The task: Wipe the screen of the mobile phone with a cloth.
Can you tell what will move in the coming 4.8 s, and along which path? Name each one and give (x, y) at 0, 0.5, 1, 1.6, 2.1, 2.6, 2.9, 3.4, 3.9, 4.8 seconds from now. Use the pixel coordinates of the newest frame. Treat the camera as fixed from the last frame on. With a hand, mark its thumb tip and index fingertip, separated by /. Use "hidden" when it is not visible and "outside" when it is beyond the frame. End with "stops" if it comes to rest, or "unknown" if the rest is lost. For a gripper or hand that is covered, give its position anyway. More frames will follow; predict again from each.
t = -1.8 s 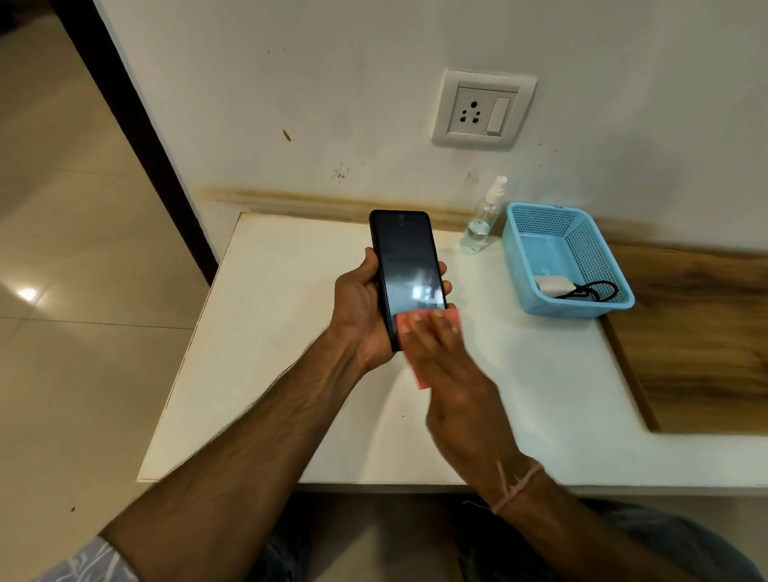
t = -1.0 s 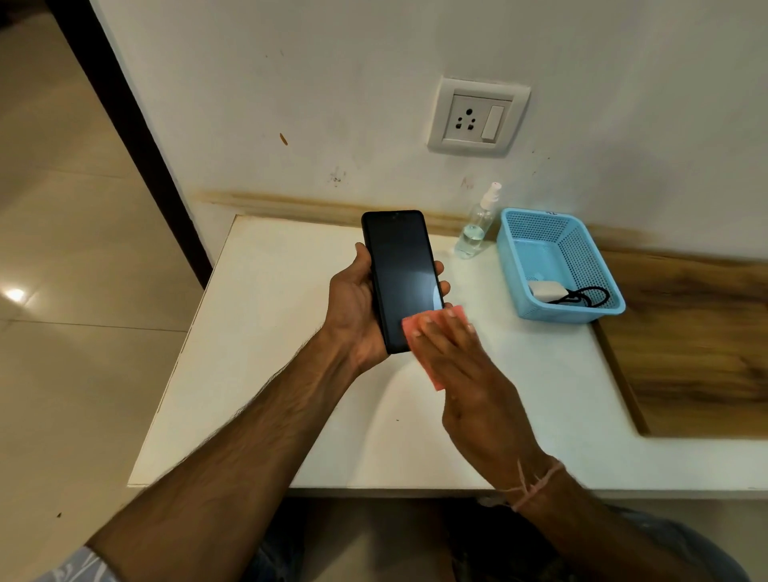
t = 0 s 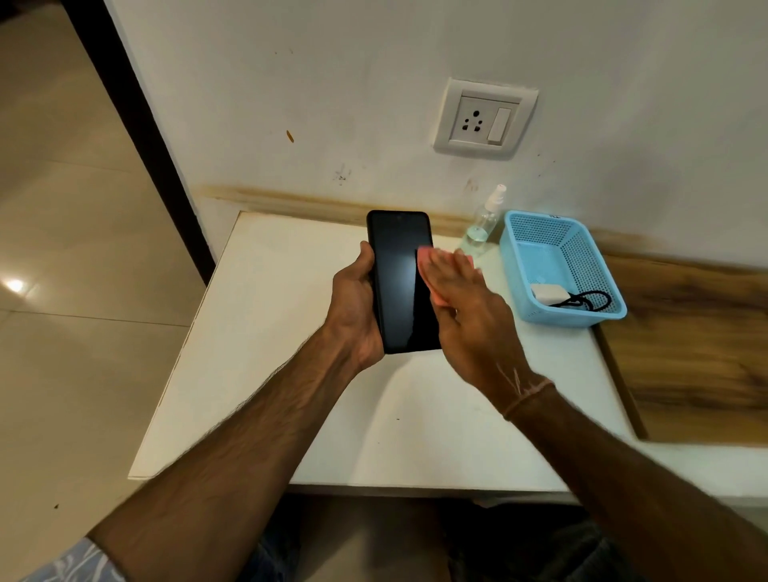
pink-orange cleaning cloth: (448, 276) (449, 263) (449, 343) (411, 249) (414, 232) (414, 327) (412, 220) (415, 318) (411, 254) (415, 271)
left hand: (365, 246)/(419, 258) (369, 246)/(421, 257) (361, 250)/(421, 262) (370, 247)/(426, 255) (380, 247)/(428, 254) (370, 246)/(426, 257) (373, 245)/(420, 249) (368, 247)/(424, 258) stops
right hand: (445, 302)/(431, 262) (443, 279)/(430, 239) (455, 376)/(433, 325) (409, 285)/(390, 237) (398, 256)/(400, 212) (395, 350)/(395, 304) (391, 243)/(397, 201) (393, 342)/(397, 293) (389, 282)/(396, 233) (390, 299)/(398, 251)

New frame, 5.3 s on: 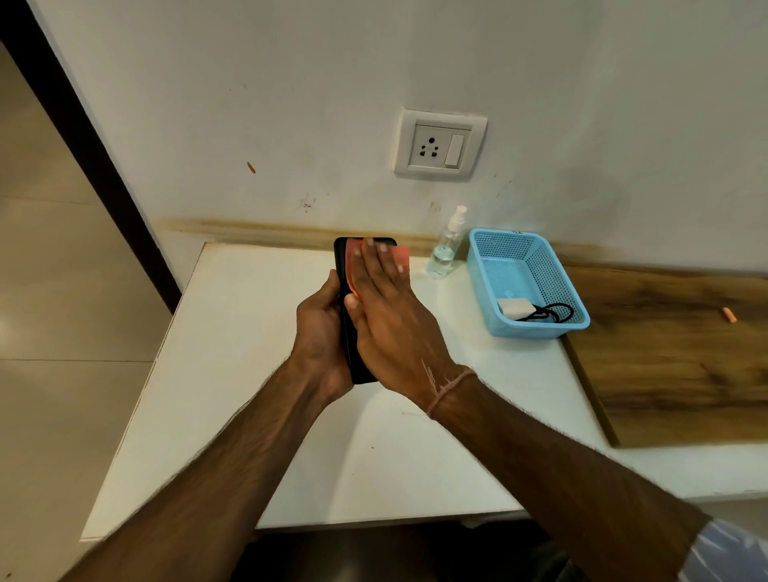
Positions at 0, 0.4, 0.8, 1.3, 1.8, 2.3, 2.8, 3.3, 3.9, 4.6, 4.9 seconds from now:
black smartphone: (373, 310) (374, 306) (377, 313) (383, 314) (375, 309) (372, 309) (379, 313) (387, 318) (382, 314) stops
pink-orange cleaning cloth: (377, 266) (380, 321) (379, 267) (390, 254) (393, 334) (367, 325) (368, 282) (375, 271) (379, 260) (381, 270) (394, 383)
left hand: (335, 272)/(386, 275) (337, 274)/(391, 284) (344, 272)/(392, 278) (348, 274)/(393, 279) (343, 275)/(395, 285) (339, 276)/(392, 288) (349, 275)/(396, 285) (357, 285)/(398, 289) (349, 276)/(393, 282) (352, 277)/(399, 287) (346, 280)/(401, 291)
right hand: (355, 293)/(361, 246) (365, 350)/(364, 302) (359, 293)/(362, 247) (368, 278)/(373, 233) (385, 365)/(378, 316) (359, 362)/(350, 313) (349, 312)/(348, 263) (355, 300)/(357, 254) (373, 279)/(371, 232) (359, 296)/(358, 249) (377, 419)/(372, 363)

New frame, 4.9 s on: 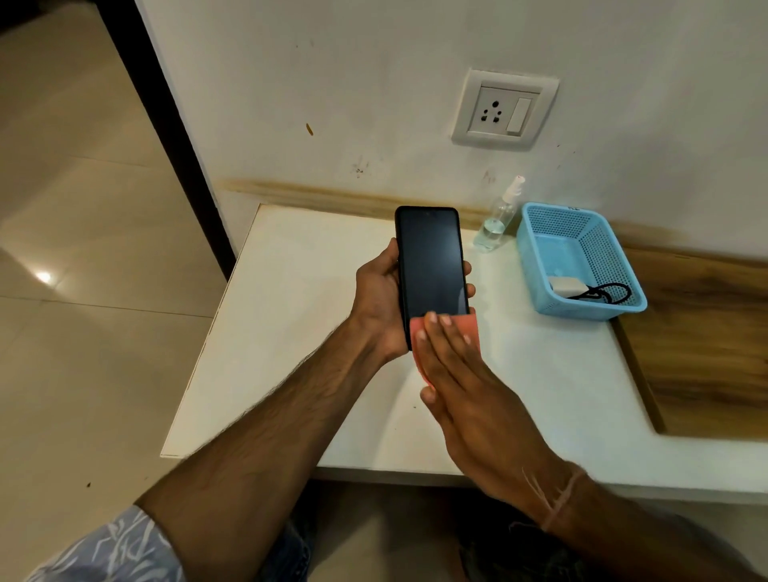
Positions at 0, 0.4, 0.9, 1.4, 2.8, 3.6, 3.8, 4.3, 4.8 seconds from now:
pink-orange cleaning cloth: (445, 346) (438, 215) (437, 340) (424, 223) (428, 257) (485, 330) (441, 342) (446, 359) (452, 226)
right hand: (427, 378)/(424, 325) (414, 237)/(422, 193) (416, 373)/(413, 322) (403, 258)/(408, 212) (407, 272)/(410, 229) (453, 355)/(457, 306) (418, 372)/(419, 322) (426, 393)/(422, 340) (432, 253)/(440, 209)

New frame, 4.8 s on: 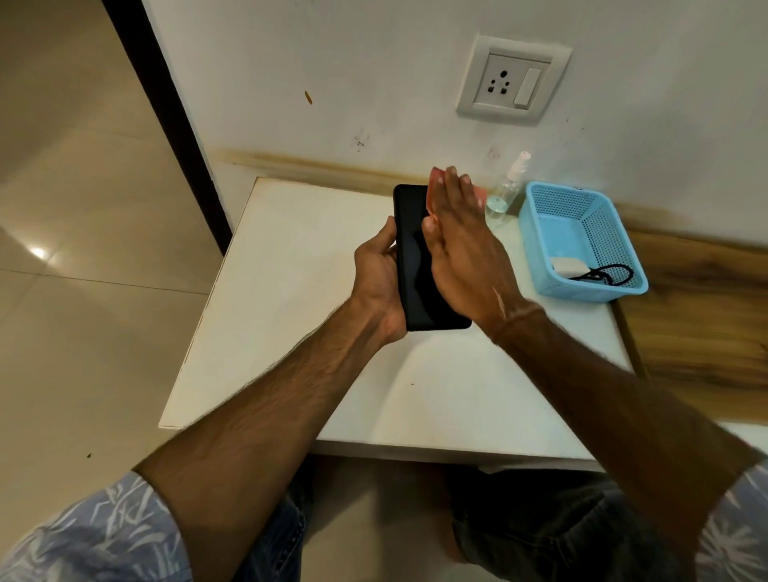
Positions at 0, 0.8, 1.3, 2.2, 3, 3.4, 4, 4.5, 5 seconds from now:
black smartphone: (431, 257) (439, 262) (439, 258) (448, 266) stops
pink-orange cleaning cloth: (455, 200) (444, 210) (449, 244) (451, 204) (427, 209) (479, 210) (460, 203) (468, 197) (477, 201)
left hand: (395, 220)/(446, 233) (404, 223)/(451, 238) (402, 220)/(451, 234) (417, 224)/(463, 236) (420, 235)/(456, 234) (406, 223)/(452, 235) (416, 230)/(458, 236) stops
right hand: (434, 229)/(443, 183) (415, 247)/(424, 198) (431, 265)/(434, 220) (423, 226)/(433, 177) (407, 238)/(409, 186) (449, 228)/(461, 179) (428, 225)/(435, 175) (440, 216)/(451, 168) (442, 217)/(453, 168)

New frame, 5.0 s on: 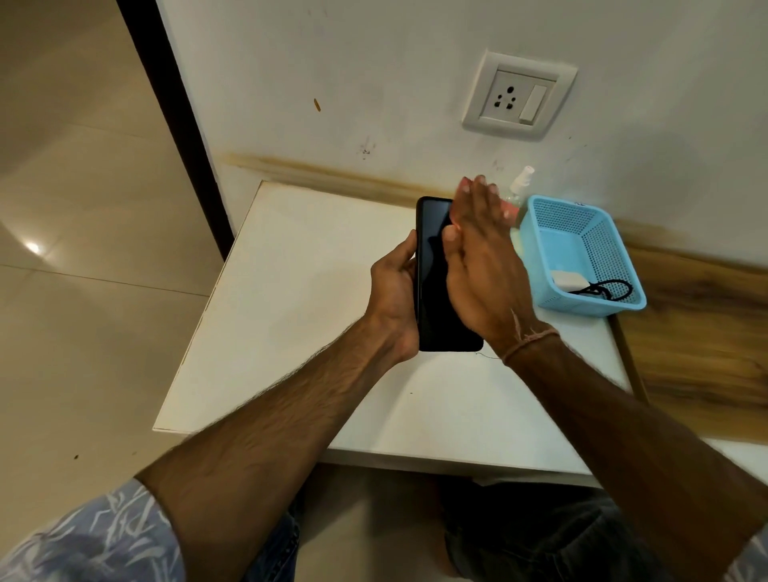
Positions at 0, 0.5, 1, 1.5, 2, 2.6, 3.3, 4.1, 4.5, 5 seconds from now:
black smartphone: (450, 275) (446, 270) (448, 273) (446, 270) (439, 267) (442, 266) (439, 269) (437, 268) (440, 263) (433, 266)
pink-orange cleaning cloth: (482, 212) (473, 209) (473, 209) (480, 215) (463, 266) (452, 358) (442, 283) (433, 279) (443, 284) (435, 307)
left hand: (422, 235)/(464, 248) (417, 233)/(459, 242) (416, 237)/(460, 242) (413, 231)/(459, 243) (408, 230)/(456, 247) (404, 233)/(464, 250) (406, 231)/(460, 249) (408, 228)/(462, 248) (403, 230)/(462, 247) (399, 232)/(459, 248)
right hand: (447, 227)/(459, 179) (446, 232)/(462, 190) (436, 228)/(448, 180) (454, 234)/(472, 188) (446, 280)/(450, 233) (433, 392)/(427, 339) (423, 313)/(424, 266) (413, 305)/(414, 258) (423, 310)/(423, 261) (420, 337)/(417, 288)

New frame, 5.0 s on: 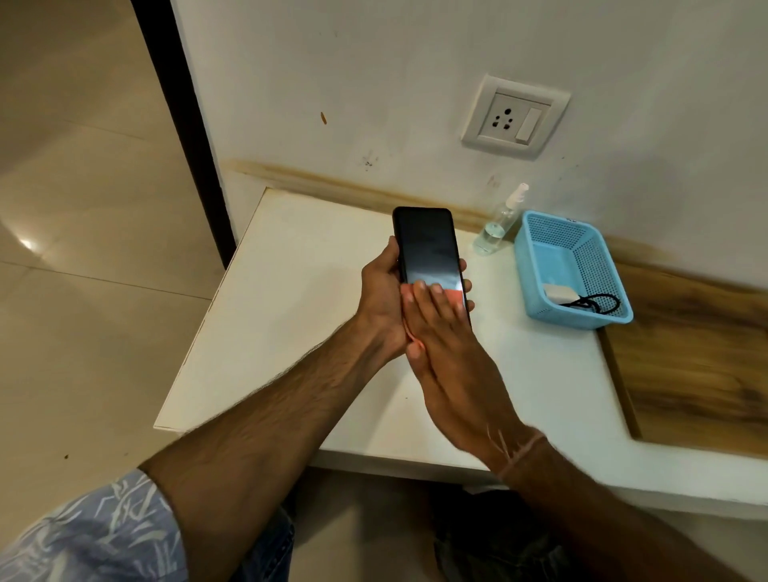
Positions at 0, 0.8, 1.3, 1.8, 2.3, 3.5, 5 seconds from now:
pink-orange cleaning cloth: (433, 316) (440, 341) (443, 351) (455, 217) (456, 307) (452, 214) (439, 215)
left hand: (400, 242)/(457, 259) (413, 243)/(468, 267) (405, 244)/(463, 263) (410, 240)/(455, 253) (405, 234)/(456, 254) (408, 239)/(453, 247) (420, 251)/(465, 259)
right hand: (418, 344)/(416, 297) (423, 373)/(426, 320) (425, 386)/(421, 334) (433, 244)/(444, 200) (426, 336)/(444, 281) (420, 239)/(446, 192) (409, 238)/(428, 193)

